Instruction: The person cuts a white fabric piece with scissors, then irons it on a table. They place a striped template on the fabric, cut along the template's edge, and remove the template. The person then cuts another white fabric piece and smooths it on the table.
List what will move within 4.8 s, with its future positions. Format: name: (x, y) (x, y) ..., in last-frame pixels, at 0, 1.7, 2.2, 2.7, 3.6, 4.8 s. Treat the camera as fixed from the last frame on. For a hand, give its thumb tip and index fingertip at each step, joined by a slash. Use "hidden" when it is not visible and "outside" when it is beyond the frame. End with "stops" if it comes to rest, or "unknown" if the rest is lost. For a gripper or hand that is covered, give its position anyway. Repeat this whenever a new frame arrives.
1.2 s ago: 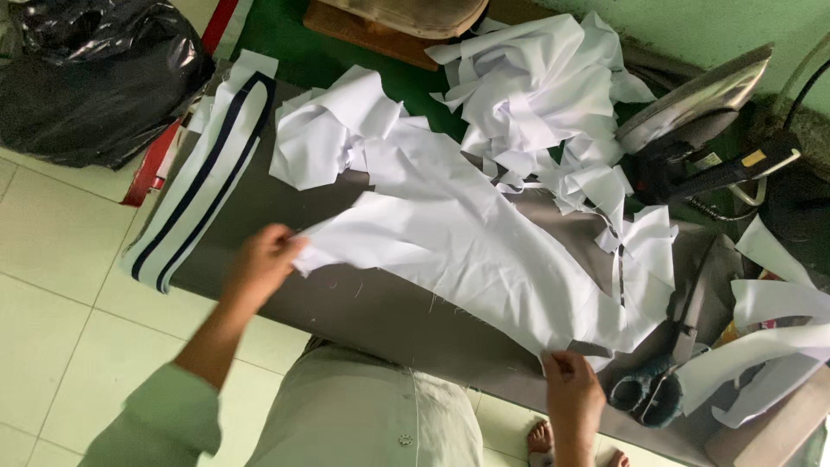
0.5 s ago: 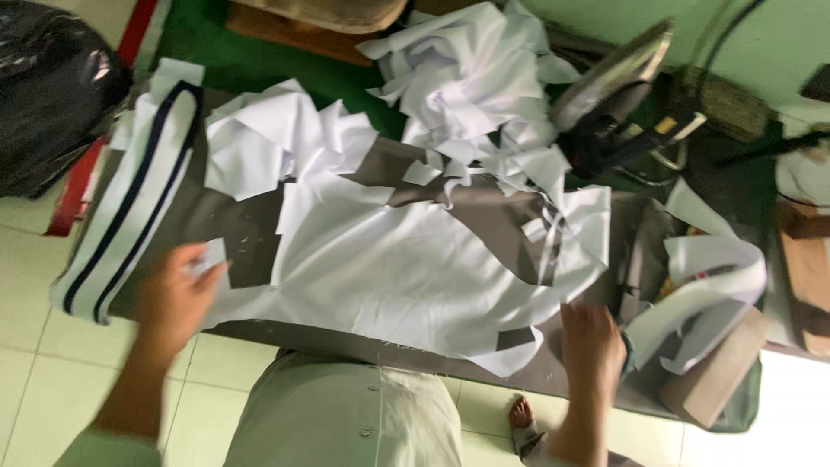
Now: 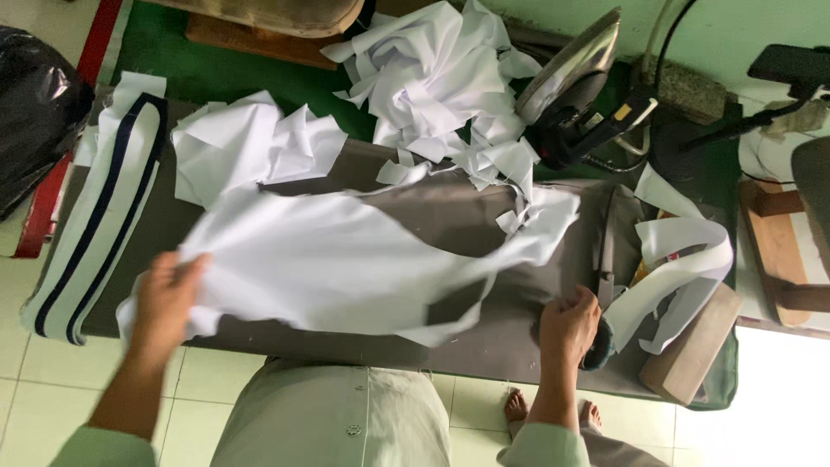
large white fabric piece: (331, 259) (196, 206) (127, 181) (258, 99) (273, 239) (262, 228)
left hand: (204, 264)/(199, 270) outside unknown
right hand: (562, 312)/(578, 292) (487, 258)/(462, 229) (490, 199)/(508, 212) (735, 203)/(763, 170) (573, 285)/(568, 275) unknown

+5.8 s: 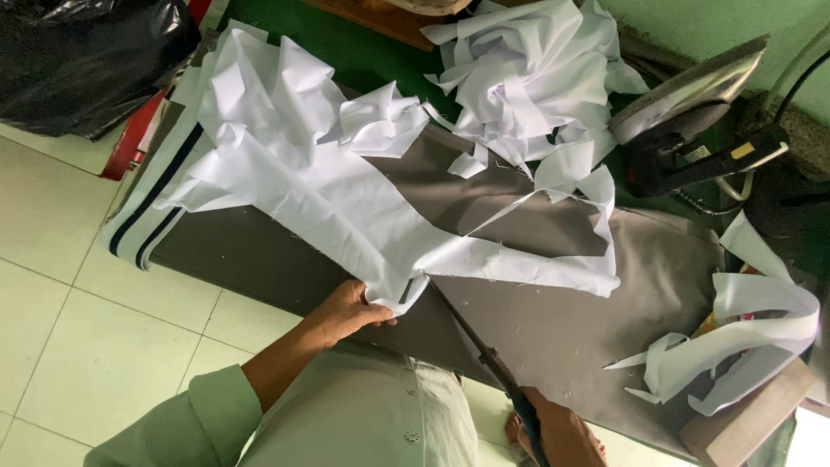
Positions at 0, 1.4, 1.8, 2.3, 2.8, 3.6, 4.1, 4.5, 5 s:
large white fabric piece: (340, 208) (345, 211) (344, 207) (347, 211) (339, 211) (321, 179) (328, 200) (320, 211) (333, 216)
dark-handled scissors: (503, 376) (652, 350) (624, 334) stops
left hand: (392, 319)/(401, 311) (360, 354)/(348, 354) (284, 264)/(290, 261) (280, 189)/(274, 200) (312, 211)/(307, 201) (226, 164)/(266, 163) (367, 309)/(345, 314) (294, 366)/(289, 364) (235, 209)/(209, 201)
right hand: (521, 427)/(514, 402) (597, 364)/(643, 375) (623, 305)/(619, 322) (587, 350)/(585, 351) (597, 310)/(612, 297) (556, 317)/(593, 273) (538, 345)/(566, 300) (580, 356)/(606, 317) (467, 234)/(475, 234)

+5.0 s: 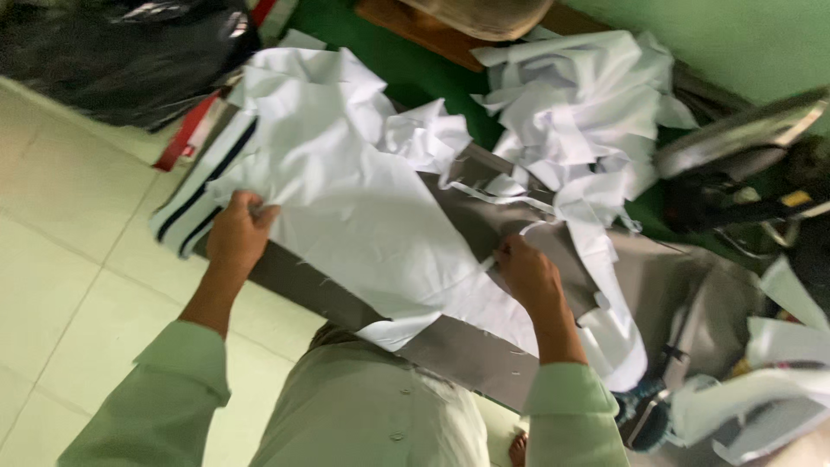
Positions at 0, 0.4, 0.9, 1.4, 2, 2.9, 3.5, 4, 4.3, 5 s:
large white fabric piece: (370, 227) (350, 236) (394, 248) (419, 261) (411, 261) (384, 271) (399, 269) (406, 272) (394, 262) (409, 260)
left hand: (279, 214)/(256, 204) (232, 242)/(222, 242) (264, 251)/(243, 233) (306, 293)/(288, 271) (287, 275)/(269, 282) (255, 262)/(251, 249) (320, 171)/(326, 142) (332, 205)/(333, 185) (369, 205)/(377, 176) (327, 292)/(323, 246)
right hand: (502, 258)/(510, 258) (681, 332)/(659, 357) (635, 402)/(622, 392) (541, 377)/(527, 369) (479, 368)/(506, 365) (509, 430)/(507, 434) (554, 318)/(591, 311) (635, 209)/(649, 218) (405, 266)/(437, 223) (568, 345)/(624, 348)

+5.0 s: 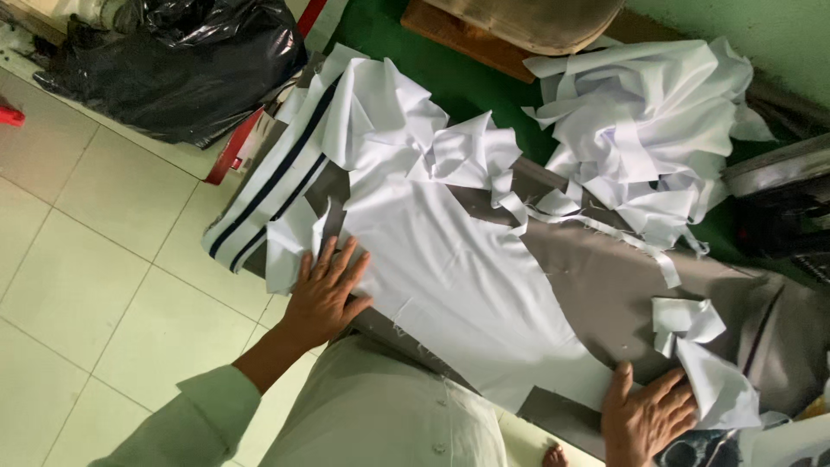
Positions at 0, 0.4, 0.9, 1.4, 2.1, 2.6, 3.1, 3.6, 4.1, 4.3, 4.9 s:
long white collar strip: (798, 438) (798, 438) (798, 438) (798, 438) (798, 438) (798, 438) (798, 438) (798, 438) (798, 438) outside outside
left hand: (371, 309)/(368, 264) (340, 288)/(334, 277) (414, 252)/(423, 217) (460, 279)/(472, 241) (496, 243)/(514, 225) (401, 272)/(395, 229) (479, 340)/(493, 288) (556, 412)/(585, 366) outside/(684, 426) (662, 465)/(686, 421) (618, 403)/(617, 386)
right hand: (624, 373)/(687, 379) (647, 365)/(700, 369) (549, 348)/(591, 325) (532, 356)/(553, 331) (549, 383)/(565, 375) (487, 419)/(499, 414) (515, 439)/(510, 433) outside/(553, 464) outside outside outside

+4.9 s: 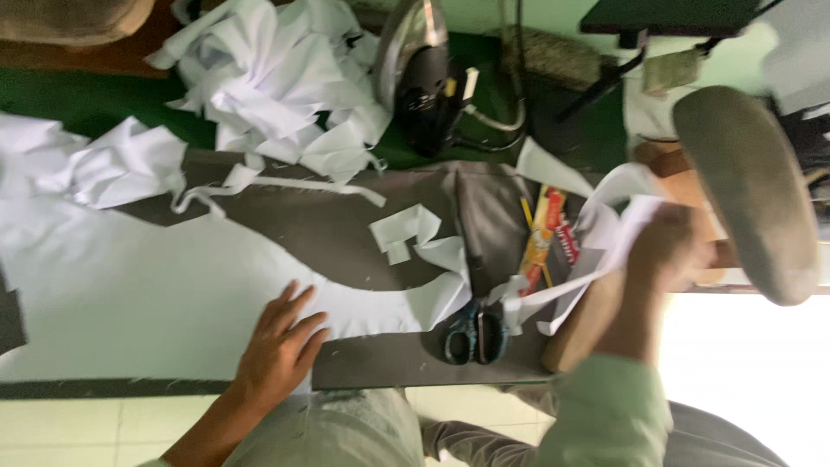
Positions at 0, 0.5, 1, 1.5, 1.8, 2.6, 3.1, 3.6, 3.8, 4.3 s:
long white collar strip: (622, 221) (437, 285) (271, 321) (254, 306) (253, 307) (261, 304) (255, 306) (255, 306) (220, 274) (214, 315)
left hand: (324, 340)/(324, 325) (331, 415)/(319, 333) (76, 345)/(86, 319) (57, 315)/(58, 296) (46, 329)/(24, 275) (123, 329)/(129, 310) (129, 348)/(121, 332) (72, 302)/(68, 298) outside (11, 326)/outside
right hand: (670, 215)/(665, 233) (415, 319)/(408, 329) (349, 352)/(354, 353) (347, 338)/(366, 337) (342, 344)/(356, 347) (342, 325)/(356, 355) (337, 325)/(346, 351) (344, 323)/(352, 339) (349, 319)/(341, 324) (328, 332)/(346, 315)

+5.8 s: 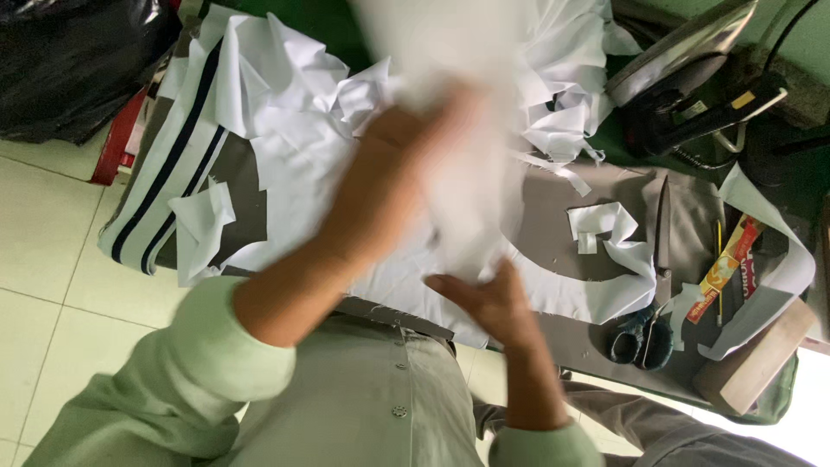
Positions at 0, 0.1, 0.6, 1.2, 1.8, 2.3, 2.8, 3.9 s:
long white collar strip: (467, 156) (373, 145) (397, 251) (393, 251) (405, 251) (394, 248) stops
left hand: (431, 145)/(442, 166) (314, 148)/(345, 83) (282, 225)/(268, 230) (275, 225)/(261, 223) (279, 219)/(271, 221) (276, 216)/(265, 217) (276, 210)/(262, 213) (366, 270)/(353, 219)
right hand: (441, 286)/(469, 247) (451, 284)/(460, 285) (516, 286)/(525, 293) (521, 283)/(530, 289) (523, 289)/(528, 299) (524, 287)/(530, 293) (524, 287)/(532, 293) (553, 305)/(593, 298)

